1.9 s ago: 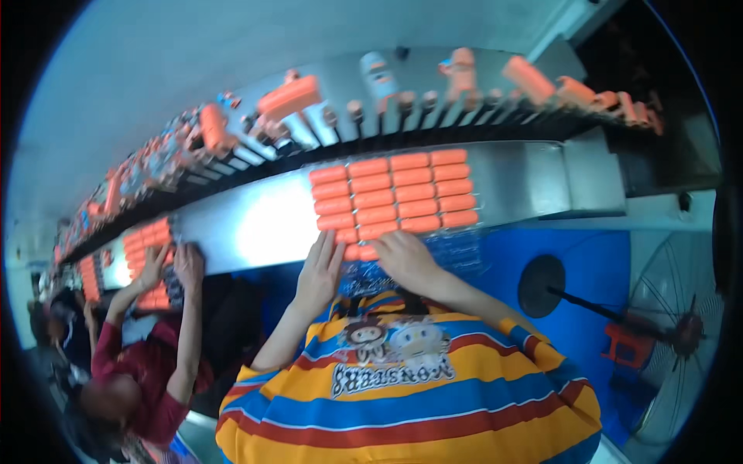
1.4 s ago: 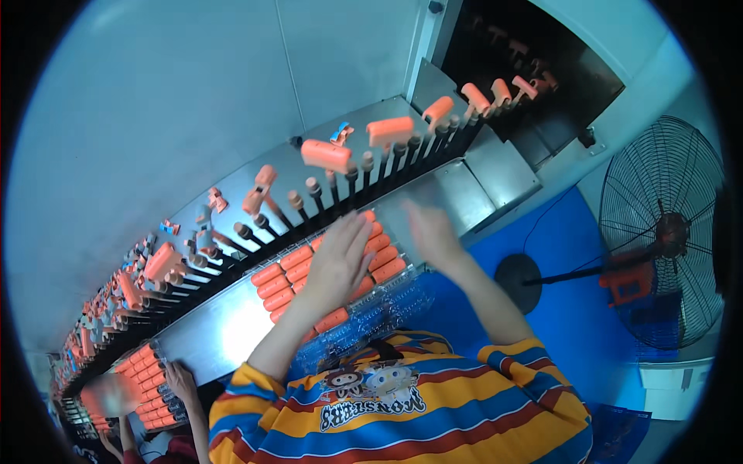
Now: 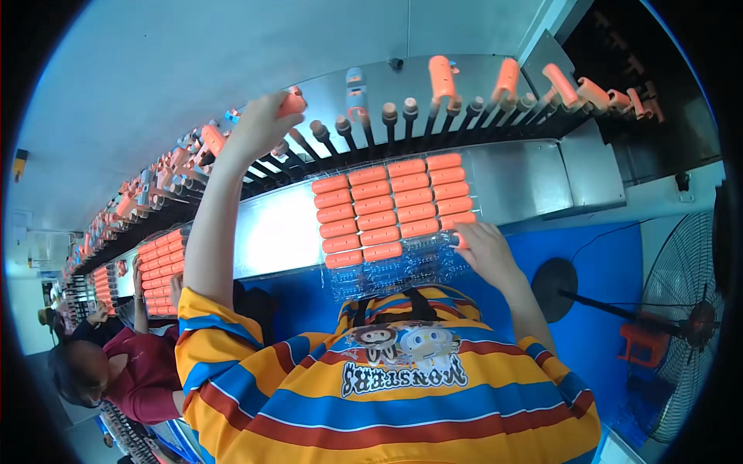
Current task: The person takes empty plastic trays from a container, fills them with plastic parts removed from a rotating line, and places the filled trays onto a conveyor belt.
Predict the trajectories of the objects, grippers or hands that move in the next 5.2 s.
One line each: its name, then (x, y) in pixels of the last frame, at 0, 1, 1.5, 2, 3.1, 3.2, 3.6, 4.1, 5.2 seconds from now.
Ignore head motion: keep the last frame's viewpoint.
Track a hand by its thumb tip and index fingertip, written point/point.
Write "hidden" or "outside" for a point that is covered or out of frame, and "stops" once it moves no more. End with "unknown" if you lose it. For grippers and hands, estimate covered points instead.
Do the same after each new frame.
orange plastic shell: (287, 104) (157, 167) (415, 249) (437, 244) stops
orange plastic shell: hidden hidden hidden hidden hidden hidden hidden (487, 86) (449, 262)
orange plastic shell: hidden hidden hidden hidden hidden hidden hidden (542, 89) (487, 250)
left hand: (296, 115)/(289, 109) (170, 166)/(167, 165) (433, 265)/(436, 231) (468, 182)/(466, 146) (354, 284)/(358, 263) (354, 285)/(359, 262) (423, 226)/(439, 201) (485, 92)/(485, 69) (457, 252)/(465, 225)
right hand: (459, 252)/(456, 227) (452, 242)/(449, 220) (468, 255)/(466, 234) (535, 147)/(541, 142) (399, 283)/(395, 265) (399, 281)/(396, 261) (508, 197)/(515, 191) (539, 98)/(541, 97) (520, 222)/(526, 207)

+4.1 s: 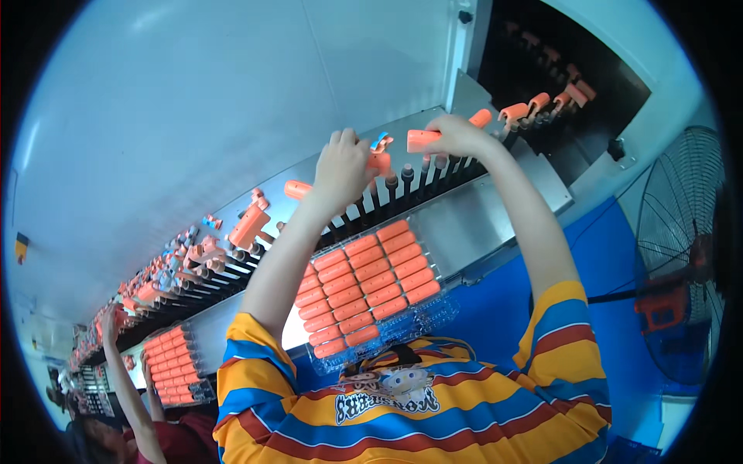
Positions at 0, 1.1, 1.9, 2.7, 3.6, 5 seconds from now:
orange plastic shell: (371, 164) (391, 318) (394, 311) stops
orange plastic shell: (426, 142) (426, 298) stops
orange plastic shell: hidden hidden (356, 155) (336, 356) hidden (330, 350)
orange plastic shell: hidden hidden (414, 140) (365, 341) (370, 333) hidden
orange plastic shell: hidden hidden hidden hidden (373, 146) (401, 324)
orange plastic shell: hidden hidden hidden hidden (429, 127) (433, 309)
left hand: (372, 170)/(368, 149) (396, 308)/(394, 284) (359, 172)/(353, 156) (335, 363)/(336, 344) (376, 154)/(366, 158) (400, 336)/(394, 311)
right hand: (425, 151)/(430, 148) (446, 264)/(448, 250) (420, 151)/(419, 143) (380, 352)/(372, 340) (421, 129)/(434, 139) (449, 284)/(452, 270)

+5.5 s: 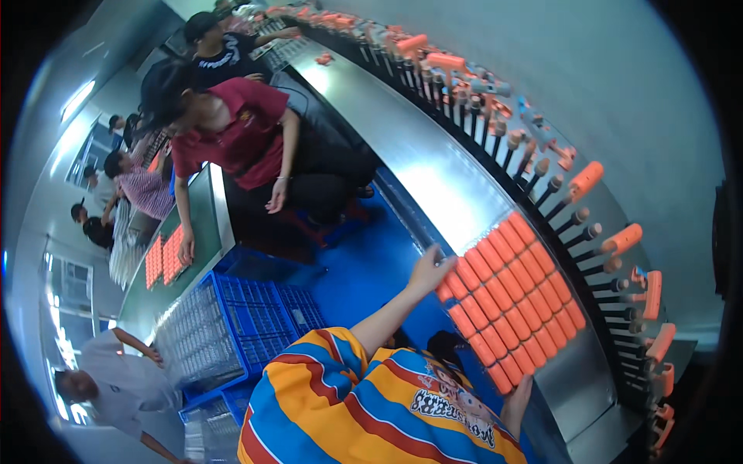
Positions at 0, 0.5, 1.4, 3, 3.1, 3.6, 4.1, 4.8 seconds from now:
clear plastic tray: (511, 302) (386, 333) (201, 258) (188, 258) (188, 258) hidden hidden hidden
clear plastic tray: hidden hidden hidden (177, 320) (143, 331) (243, 367) outside outside
orange plastic shell: (467, 274) (339, 328) (190, 269) hidden hidden hidden hidden hidden
orange plastic shell: (488, 304) (352, 350) (183, 269) hidden hidden hidden hidden hidden
orange plastic shell: (506, 333) (381, 369) (191, 265) hidden hidden hidden hidden hidden
orange plastic shell: (524, 360) (418, 386) (209, 260) hidden hidden hidden hidden hidden
orange plastic shell: (455, 284) (322, 345) (179, 276) hidden hidden hidden hidden hidden
orange plastic shell: (475, 313) (349, 362) (185, 277) hidden hidden hidden hidden hidden
orange plastic shell: (495, 342) (375, 381) (196, 274) hidden hidden hidden hidden hidden
orange plastic shell: (512, 370) (408, 399) (207, 270) hidden hidden hidden hidden hidden
orange plastic shell: (442, 290) (323, 355) (185, 285) hidden hidden hidden hidden hidden
orange plastic shell: (462, 321) (346, 372) (190, 286) hidden hidden hidden hidden hidden
orange plastic shell: (482, 350) (396, 385) (221, 285) hidden hidden hidden hidden hidden
orange plastic shell: (500, 379) (419, 405) (229, 282) hidden hidden hidden hidden hidden
left hand: (454, 261)/(437, 252) (329, 335)/(332, 328) (196, 273)/(207, 278) (215, 369)/(216, 373) (216, 378)/(215, 382) (200, 359)/(198, 366) (388, 432)/(388, 384) outside
right hand: (529, 376)/(526, 365) (458, 388)/(465, 379) (234, 258)/(245, 267) (182, 353)/(186, 351) (146, 347)/(151, 348) outside outside outside

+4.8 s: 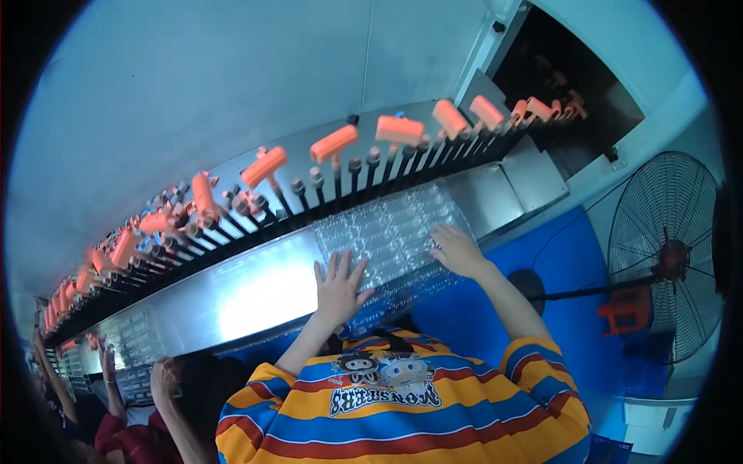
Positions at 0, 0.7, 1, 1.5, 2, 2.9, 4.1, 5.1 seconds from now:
clear plastic tray: (397, 249) (379, 265) stops
orange plastic shell: hidden (419, 125) (415, 126) (475, 166) (366, 225) stops
orange plastic shell: hidden (455, 115) (457, 118) (486, 163) (386, 215) stops
orange plastic shell: hidden hidden hidden hidden (532, 109) (521, 157) (468, 188) (468, 188)
orange plastic shell: hidden hidden hidden hidden (540, 109) (530, 154) (448, 199) (448, 199)
orange plastic shell: hidden hidden hidden hidden hidden hidden (566, 130) (563, 147)
orange plastic shell: hidden hidden hidden hidden hidden hidden (462, 118) (509, 179)
left hand: (369, 292)/(362, 261) (418, 129)/(417, 119) (407, 134)/(410, 126) (474, 175)/(473, 161) (533, 121)/(531, 110) (523, 161)/(521, 149) (567, 136)/(566, 125) (567, 154)/(561, 141)
right hand: (434, 251)/(433, 233) (459, 121)/(459, 116) (465, 121)/(462, 116) (493, 167)/(485, 155) (546, 113)/(547, 107) (536, 152)/(531, 144) (558, 110)/(557, 107) (567, 150)/(564, 137)

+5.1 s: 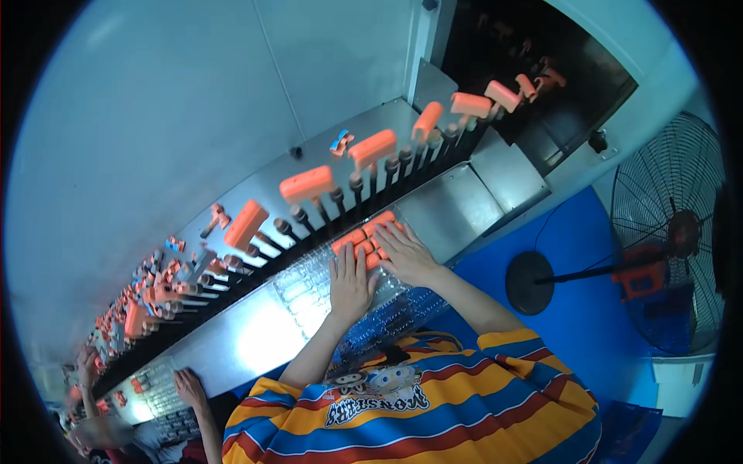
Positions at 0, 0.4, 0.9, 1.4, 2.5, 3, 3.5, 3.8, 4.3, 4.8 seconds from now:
orange plastic shell: (365, 263) (483, 187) stops
orange plastic shell: (394, 246) (502, 173) stops
orange plastic shell: hidden (426, 116) (425, 127) (473, 149) (487, 200) stops
orange plastic shell: hidden (468, 104) (462, 104) (512, 159) (511, 182) stops
orange plastic shell: hidden hidden hidden hidden (525, 80) (522, 72) (578, 136) (580, 133) (511, 204) (511, 204)
orange plastic shell: hidden hidden hidden hidden (446, 116) (423, 124) (522, 180) (523, 188) (573, 150) (573, 150)
left hand: (376, 277)/(360, 249) (419, 177)/(420, 148) (413, 127)/(431, 114) (471, 162)/(474, 137) (527, 73)/(518, 67) (528, 76)/(517, 74) (580, 143)/(576, 132) (583, 138)/(581, 128) (597, 72)/(589, 59) (592, 65)/(591, 58)
right hand: (381, 264)/(381, 230) (471, 121)/(477, 109) (468, 112)/(461, 106) (515, 162)/(508, 152) (539, 83)/(532, 76) (544, 83)/(537, 77) (584, 130)/(579, 120) (591, 132)/(587, 123) (599, 62)/(599, 55) (602, 68)/(600, 60)

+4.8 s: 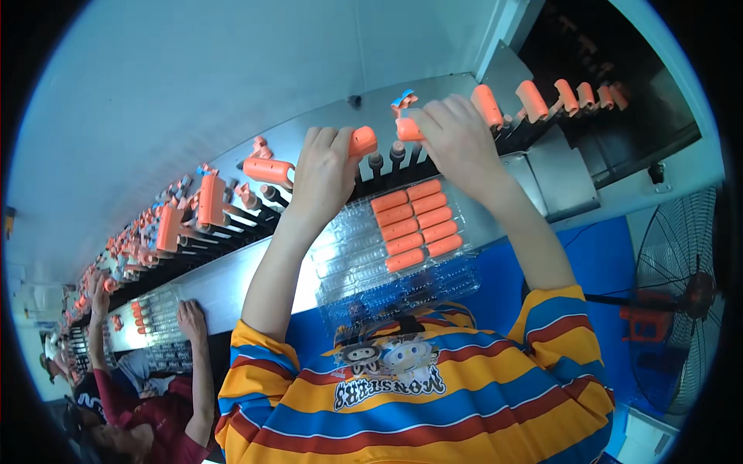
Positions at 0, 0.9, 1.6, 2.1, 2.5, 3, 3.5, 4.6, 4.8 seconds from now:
orange plastic shell: (358, 143) (398, 197) hidden hidden (421, 197) stops
orange plastic shell: (416, 129) (418, 195) stops
orange plastic shell: hidden hidden (513, 93) (526, 120) (503, 184) (528, 178) (610, 148) stops
orange plastic shell: hidden hidden (514, 100) (490, 121) (457, 196) (490, 184) hidden (534, 172) (534, 172)
left hand: (352, 159)/(352, 140) (420, 210)/(407, 183) (571, 92)/(554, 92) (583, 118)/(587, 102) (546, 186)/(543, 161) (574, 181)/(565, 157) (636, 157)/(634, 142) (643, 154)/(643, 145) (650, 153)/(649, 141)
right hand: (421, 148)/(413, 126) (486, 235)/(482, 206) (590, 82)/(591, 86) (600, 113)/(599, 98) (570, 169)/(563, 150) (603, 158)/(599, 148) (640, 145)/(637, 142) (646, 153)/(643, 148) (661, 140)/(659, 136)

